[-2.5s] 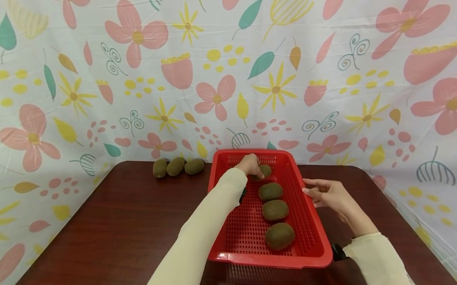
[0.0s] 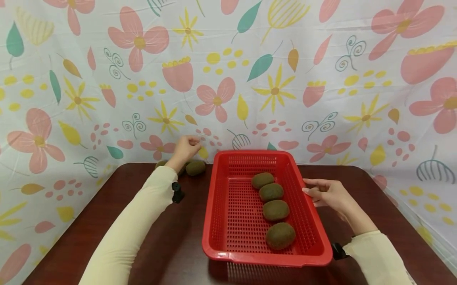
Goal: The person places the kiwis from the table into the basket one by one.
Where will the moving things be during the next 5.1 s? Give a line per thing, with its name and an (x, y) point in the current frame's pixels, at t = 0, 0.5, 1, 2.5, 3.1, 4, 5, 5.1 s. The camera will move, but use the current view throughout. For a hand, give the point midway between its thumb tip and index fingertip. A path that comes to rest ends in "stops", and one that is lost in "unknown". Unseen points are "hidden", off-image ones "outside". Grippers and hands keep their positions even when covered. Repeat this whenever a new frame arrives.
brown kiwi: (161, 165) (161, 165) (162, 169) (161, 163) (186, 152) (234, 171) (250, 221) (251, 225)
left hand: (208, 144) (176, 153) (164, 165) (166, 164) (191, 150) (242, 172) (257, 219) (258, 224)

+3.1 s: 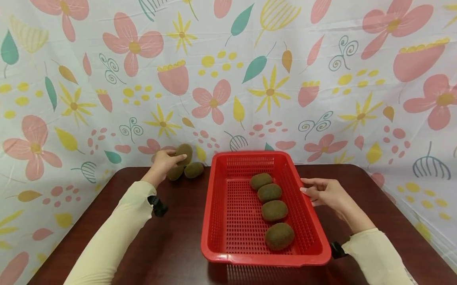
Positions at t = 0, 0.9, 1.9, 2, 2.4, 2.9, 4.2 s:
brown kiwi: (184, 154) (231, 173) (248, 222) (250, 226) (251, 237) (251, 238) (253, 246)
left hand: (188, 153) (239, 173) (255, 220) (257, 225) (263, 228) (264, 226) (222, 156)

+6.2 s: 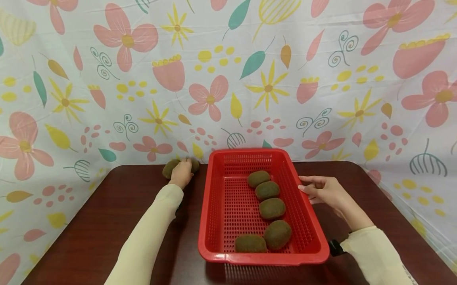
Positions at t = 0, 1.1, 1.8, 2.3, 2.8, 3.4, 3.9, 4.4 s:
brown kiwi: (192, 165) (189, 164) (188, 164) (195, 160) (215, 159) (243, 178) (247, 208) (249, 220)
left hand: (199, 169) (197, 164) (194, 161) (201, 156) (221, 155) (251, 174) (258, 202) (261, 214)

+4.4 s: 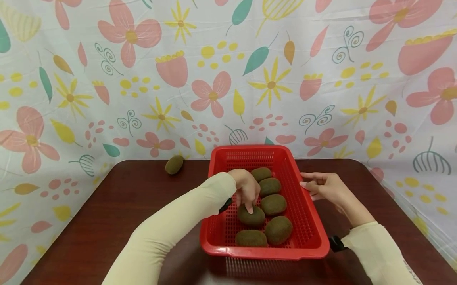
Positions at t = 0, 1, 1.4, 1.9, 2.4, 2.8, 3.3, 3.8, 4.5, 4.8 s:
left hand: (263, 210) (256, 199) (249, 165) (210, 143) (186, 147) (181, 153) (181, 161) (179, 165) (179, 167) (179, 162)

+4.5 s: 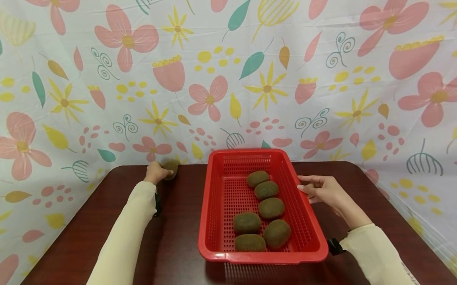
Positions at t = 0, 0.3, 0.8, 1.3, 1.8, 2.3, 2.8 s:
brown kiwi: (170, 169) (171, 168) (180, 160) (199, 146) (228, 147) (237, 163) (238, 175)
left hand: (176, 171) (176, 166) (185, 158) (205, 145) (234, 146) (243, 160) (245, 171)

